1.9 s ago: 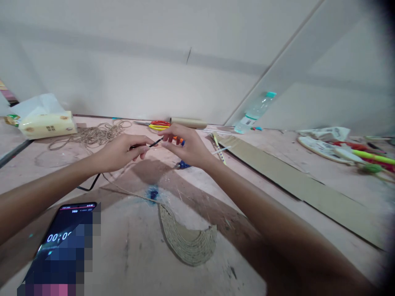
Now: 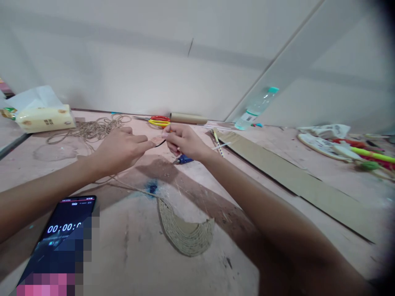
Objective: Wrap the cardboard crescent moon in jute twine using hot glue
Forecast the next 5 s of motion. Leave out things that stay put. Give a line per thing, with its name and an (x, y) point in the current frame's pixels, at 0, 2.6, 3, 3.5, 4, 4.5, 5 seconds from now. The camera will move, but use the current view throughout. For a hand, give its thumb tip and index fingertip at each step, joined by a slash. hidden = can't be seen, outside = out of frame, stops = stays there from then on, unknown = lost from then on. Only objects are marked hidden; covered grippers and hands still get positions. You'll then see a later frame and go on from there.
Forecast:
blue hot glue gun: (185, 159) (185, 159) (185, 159) (185, 159) (195, 150) (195, 155) (200, 161)
black power cord: (159, 145) (127, 149) (126, 149) (154, 137) (154, 133) (158, 148) (154, 150)
left hand: (143, 146)/(153, 147) (88, 174)/(89, 161) (95, 162)/(100, 155) (153, 150)/(152, 142) (153, 136)/(142, 145) (154, 151)/(145, 158) (145, 152)/(142, 158)
right hand: (158, 134)/(166, 139) (315, 118)/(327, 115) (238, 142)/(222, 130) (189, 168)/(182, 168) (195, 166)/(185, 165) (163, 153)/(158, 153) (165, 149)/(166, 157)

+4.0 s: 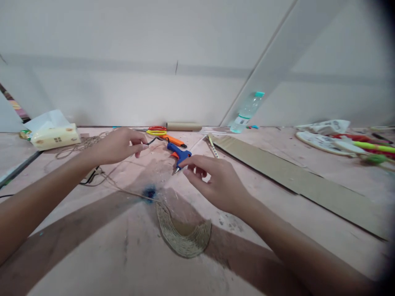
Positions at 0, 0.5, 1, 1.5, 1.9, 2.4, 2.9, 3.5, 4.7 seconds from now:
blue hot glue gun: (181, 155) (178, 159) (182, 165) (180, 164) (185, 177) (182, 170) (182, 171) (178, 165) (181, 169)
black power cord: (149, 143) (150, 155) (147, 157) (147, 165) (148, 166) (136, 174) (129, 169) (147, 154) (147, 161)
left hand: (147, 146)/(139, 154) (146, 158)/(139, 165) (138, 160)/(137, 165) (139, 167)/(141, 176) (146, 173)/(135, 184) (134, 138)/(121, 151) (124, 112)/(108, 114) (142, 159)/(138, 164) (142, 165)/(135, 172)
right hand: (185, 169)/(178, 169) (154, 159)/(151, 160) (155, 155)/(158, 163) (157, 157)/(157, 162) (157, 157)/(157, 164) (158, 157)/(159, 163) (158, 157)/(158, 162) (160, 145)/(160, 150) (154, 153)/(157, 156)

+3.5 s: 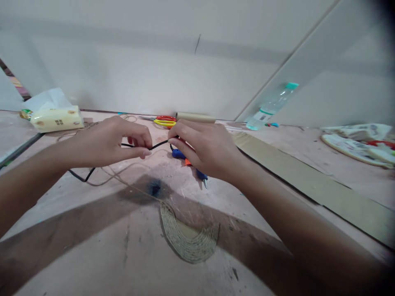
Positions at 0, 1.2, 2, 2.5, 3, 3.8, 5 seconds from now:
blue hot glue gun: (193, 163) (196, 168) (200, 175) (196, 170) (194, 164) (197, 162) (217, 194)
black power cord: (156, 146) (155, 154) (157, 150) (150, 154) (157, 140) (154, 131) (157, 151)
left hand: (150, 152)/(144, 156) (149, 158)/(140, 165) (143, 158)/(137, 162) (133, 148)/(127, 149) (146, 148)/(138, 156) (151, 129)/(131, 147) (152, 155)/(136, 172)
right hand: (172, 137)/(170, 143) (164, 145)/(166, 149) (164, 140)/(168, 146) (166, 139)/(167, 146) (170, 134)/(169, 139) (173, 132)/(170, 138) (166, 151)/(166, 158)

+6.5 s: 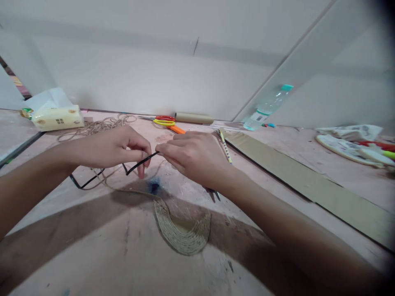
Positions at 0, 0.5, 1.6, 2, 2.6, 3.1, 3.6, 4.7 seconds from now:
blue hot glue gun: (212, 190) (212, 190) (205, 182) (205, 180) (206, 180) (206, 181) (206, 182) (203, 178)
black power cord: (150, 156) (152, 154) (154, 146) (158, 141) (155, 144) (158, 143) (157, 142) (154, 143)
left hand: (146, 156)/(142, 174) (148, 154)/(143, 172) (148, 151)/(145, 149) (152, 143)/(145, 150) (147, 143)/(144, 152) (148, 144)/(145, 152) (147, 142)/(146, 148) (152, 151)/(146, 157)
right hand: (167, 150)/(162, 156) (169, 150)/(164, 155) (169, 142)/(159, 146) (169, 140)/(161, 144) (171, 144)/(161, 148) (171, 144)/(162, 149) (170, 144)/(161, 148) (166, 141)/(161, 140)

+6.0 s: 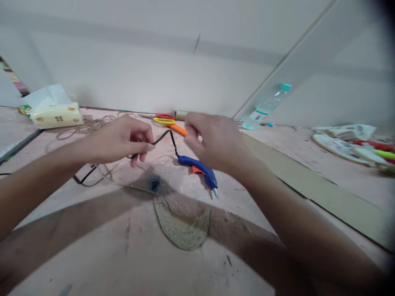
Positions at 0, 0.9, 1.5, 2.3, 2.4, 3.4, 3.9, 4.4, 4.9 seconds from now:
blue hot glue gun: (201, 170) (210, 159) (182, 149) (183, 154) (182, 155) stops
black power cord: (156, 141) (118, 126) (108, 139) stops
twine-wrapped cardboard crescent: (182, 233) (182, 233) (182, 233) (151, 237) (150, 221) (103, 215) (110, 214) (104, 216) (129, 191)
jute twine: (98, 125) (98, 125) (98, 125) (98, 125) (98, 125) (105, 126) (109, 126) stops
left hand: (151, 146)/(144, 152) (87, 125)/(87, 120) (144, 218)/(159, 192) (139, 253)/(140, 229) (141, 228)/(134, 225) (132, 207)/(137, 206) (119, 196)/(127, 198) (125, 196)/(124, 196) (125, 188)/(131, 187)
right hand: (186, 132)/(186, 136) (198, 155)/(200, 149) (176, 141)/(180, 135) (194, 152)/(176, 150) (193, 156)/(175, 151) (163, 206)/(159, 208) (184, 180)/(200, 198) (196, 221)/(197, 229) (157, 120)/(159, 116)

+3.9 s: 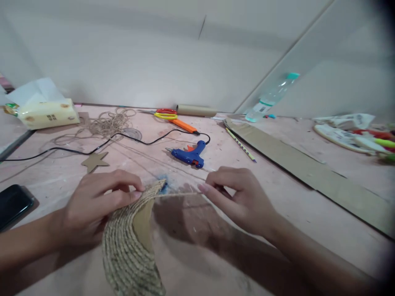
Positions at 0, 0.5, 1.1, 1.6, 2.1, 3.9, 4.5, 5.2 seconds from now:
twine-wrapped cardboard crescent: (127, 238) (117, 235) (139, 198) (119, 206) hidden (111, 184) (98, 204) hidden
red and yellow scissors: (164, 113) (164, 113) (160, 112) (177, 102) (202, 209) (189, 209) (191, 226) (193, 225)
left hand: (128, 205)/(137, 207) (135, 203)/(132, 202) (131, 191)/(138, 191) (133, 187)/(149, 175) unknown
right hand: (198, 182)/(217, 201) (222, 233)/(218, 237) (159, 116)/(161, 111) (170, 113)/(176, 109) (188, 232)/(199, 210) (192, 210)/(200, 205) (188, 220)/(199, 216) (189, 223)/(204, 222)

